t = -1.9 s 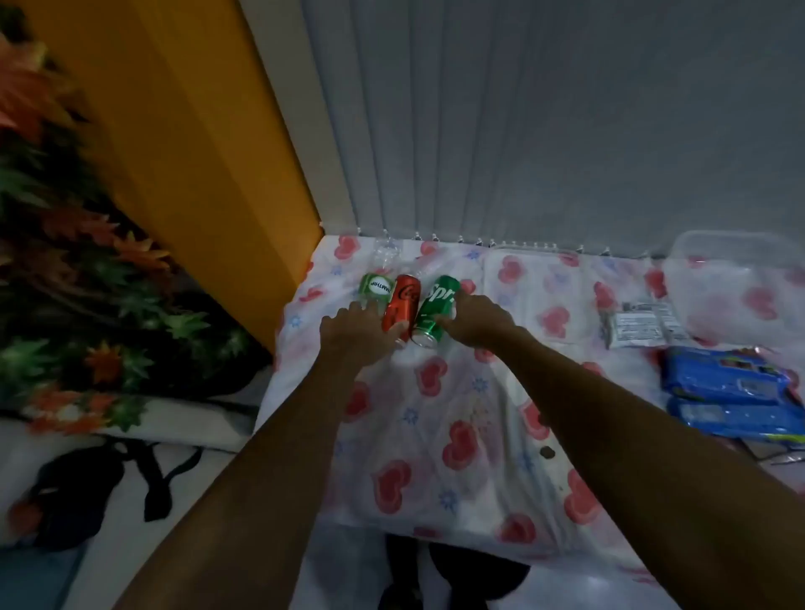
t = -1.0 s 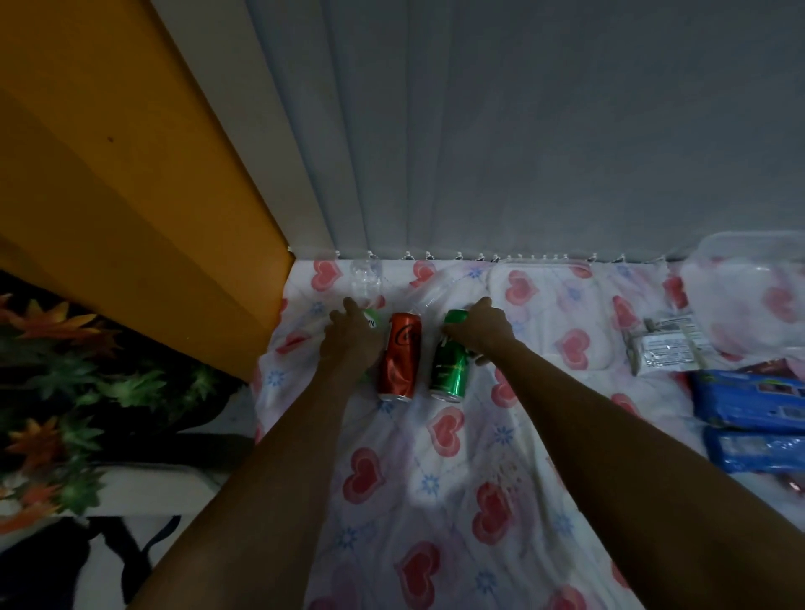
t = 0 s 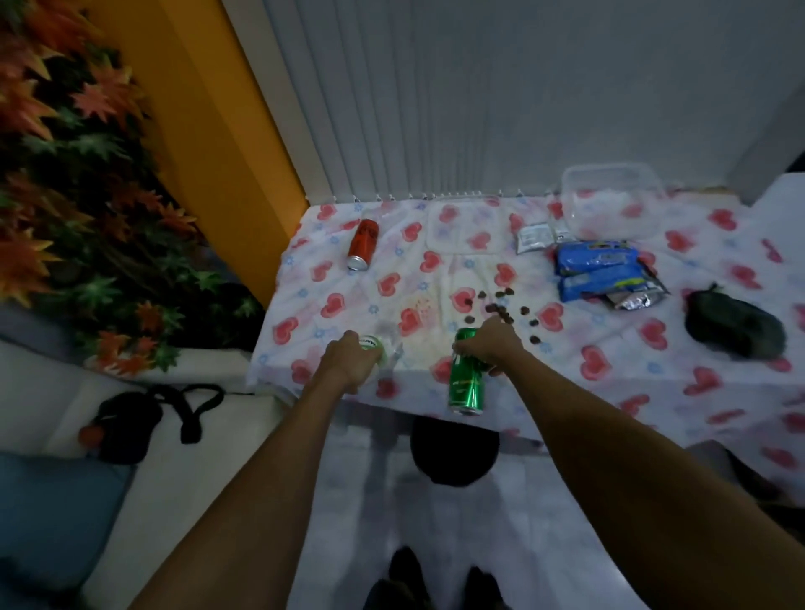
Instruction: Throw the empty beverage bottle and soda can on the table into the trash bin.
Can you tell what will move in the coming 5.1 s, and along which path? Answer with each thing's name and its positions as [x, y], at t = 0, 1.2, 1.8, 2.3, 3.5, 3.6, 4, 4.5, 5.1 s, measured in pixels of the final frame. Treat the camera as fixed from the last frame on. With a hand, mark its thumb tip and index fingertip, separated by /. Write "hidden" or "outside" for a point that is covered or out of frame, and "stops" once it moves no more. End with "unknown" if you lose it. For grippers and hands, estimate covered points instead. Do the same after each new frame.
clear plastic bottle with green label: [372, 348] [437, 448] [442, 441] [439, 434] stops
green soda can: [468, 371] [471, 458] [461, 451] [453, 446] stops
left hand: [380, 348]/[360, 344] [443, 446]/[426, 444] [447, 439]/[434, 437] [451, 461]/[437, 447] [425, 362]/[409, 348] [416, 340]/[398, 325] [386, 265]/[365, 246] [372, 243]/[354, 234] [374, 234]/[354, 222]
right hand: [455, 350]/[482, 341] [466, 451]/[488, 440] [461, 441]/[480, 432] [466, 469]/[479, 458] [432, 360]/[451, 338] [430, 339]/[448, 315] [424, 260]/[434, 227] [409, 238]/[414, 212] [389, 223]/[375, 196]

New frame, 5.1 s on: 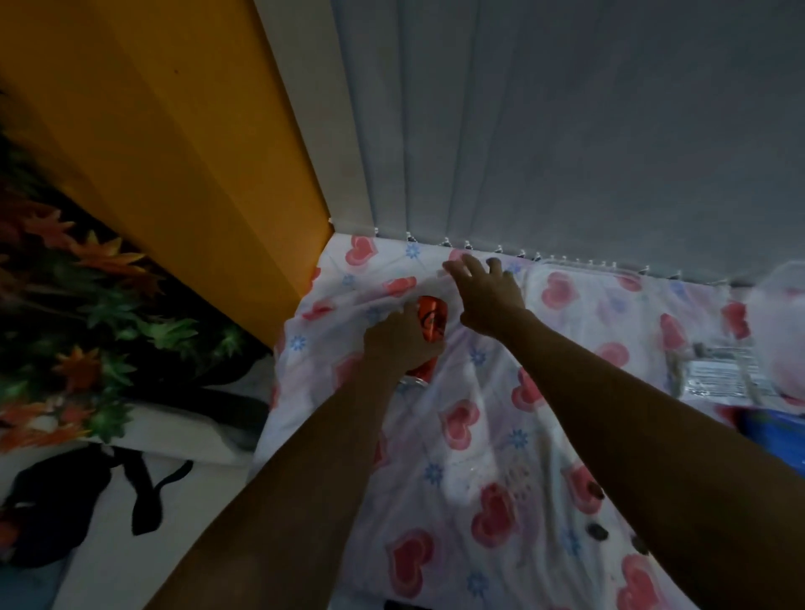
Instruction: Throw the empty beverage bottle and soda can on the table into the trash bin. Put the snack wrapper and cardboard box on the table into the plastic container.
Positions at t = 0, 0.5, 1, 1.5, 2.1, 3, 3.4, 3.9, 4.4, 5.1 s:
red soda can: [426, 337] [422, 353] [509, 609] outside outside outside hidden hidden hidden hidden
clear plastic cup: [447, 284] [467, 312] [611, 583] outside outside outside hidden hidden hidden hidden
left hand: [447, 337]/[412, 299] [443, 357]/[404, 325] outside/[479, 552] outside outside outside/[482, 599] outside/[485, 604] outside/[499, 606] outside outside
right hand: [471, 314]/[453, 261] [481, 339]/[487, 288] outside/[645, 537] outside outside outside outside outside outside outside

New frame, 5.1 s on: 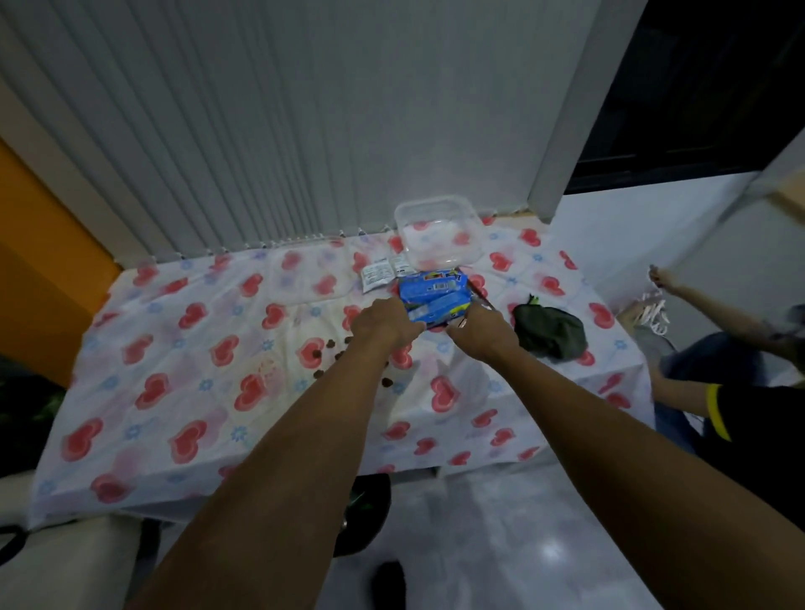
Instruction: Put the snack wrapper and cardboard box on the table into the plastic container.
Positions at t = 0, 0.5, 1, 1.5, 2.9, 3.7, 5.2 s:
blue snack packets: [435, 297] [434, 309] [428, 315] [433, 303] [444, 250] stops
white snack sachets: [384, 273] [384, 273] [384, 273] [384, 273] [384, 273] [378, 271] [437, 219]
left hand: [424, 324]/[398, 322] [431, 314]/[411, 275] [433, 328]/[429, 272] [435, 310]/[430, 267] [456, 249]/[445, 234] [387, 284]/[368, 258] [429, 227]/[424, 206]
right hand: [447, 325]/[456, 321] [446, 311]/[458, 275] [449, 319]/[438, 273] [447, 303]/[452, 271] [455, 248]/[451, 230] [387, 260]/[377, 242] [461, 219]/[451, 204]

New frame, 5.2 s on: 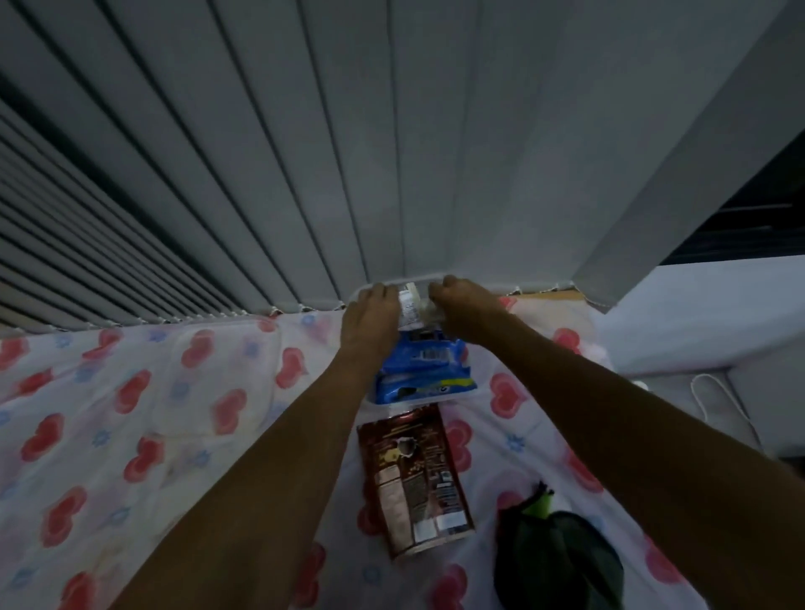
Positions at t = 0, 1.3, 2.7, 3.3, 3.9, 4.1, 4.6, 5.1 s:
brown foil snack pouch: [415, 479] [415, 467] [433, 349] [418, 361] [388, 359] [417, 360] stops
left hand: [392, 333]/[390, 294] [410, 565]/[391, 517] [397, 356]/[379, 333] [403, 382]/[385, 354] [341, 376]/[322, 355] [267, 387]/[243, 365] [163, 405]/[153, 394] [157, 394]/[141, 380]
right hand: [446, 326]/[435, 294] [431, 550]/[449, 535] [484, 352]/[480, 352] [452, 356]/[470, 350] [392, 351]/[414, 335] [299, 380]/[317, 358] [221, 394]/[242, 375] [255, 397]/[254, 377]

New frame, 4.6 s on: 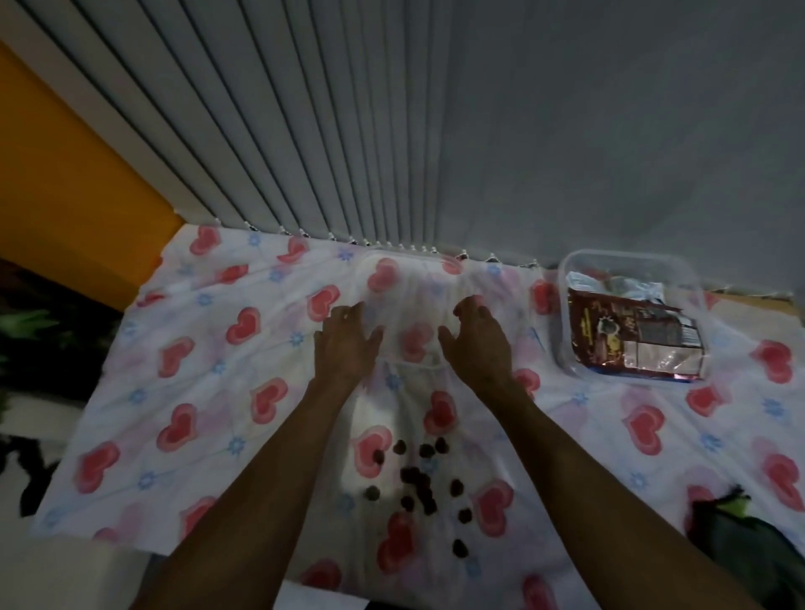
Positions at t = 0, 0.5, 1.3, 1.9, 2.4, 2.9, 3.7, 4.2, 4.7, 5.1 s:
clear plastic lid: [405, 312] [404, 309] [628, 305] [638, 312] [643, 319] stops
left hand: [381, 325]/[359, 311] [371, 312]/[347, 295] [585, 275]/[545, 253] [608, 296]/[597, 276] [617, 294]/[606, 283] [601, 302]/[581, 278] [585, 308]/[582, 271] [626, 315]/[603, 274] [643, 352]/[613, 322] [524, 463]/[491, 417]
right hand: [440, 327]/[456, 312] [462, 337]/[458, 317] [742, 322]/[753, 318] [734, 312]/[733, 300] [723, 325]/[727, 312] [730, 331]/[723, 320] [718, 327]/[721, 292] [685, 334]/[714, 297] [719, 362]/[732, 327] [561, 471]/[581, 431]

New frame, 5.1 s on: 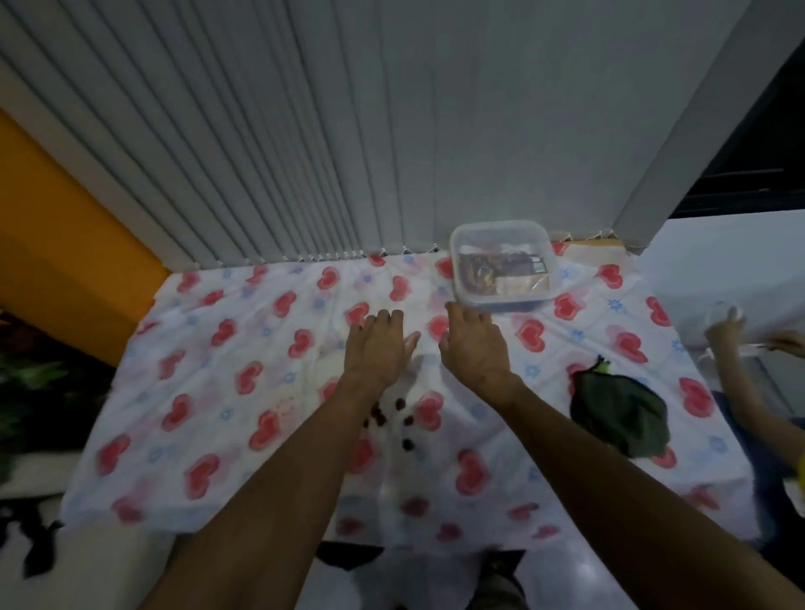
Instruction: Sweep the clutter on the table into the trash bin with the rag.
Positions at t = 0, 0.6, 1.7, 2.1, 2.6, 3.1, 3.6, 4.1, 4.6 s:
black trash bin: [348, 555] [348, 555] [348, 555] [348, 555] [337, 536] [342, 608] outside outside outside
left hand: [416, 331]/[396, 316] [299, 510]/[279, 514] [299, 569]/[287, 556] [315, 531]/[300, 524] [318, 539]/[311, 533] [310, 597]/[305, 589] outside outside outside
right hand: [444, 336]/[452, 310] [352, 515]/[358, 480] [373, 564]/[383, 546] [389, 525]/[409, 515] [387, 531]/[397, 524] [411, 600]/[419, 601] outside outside outside

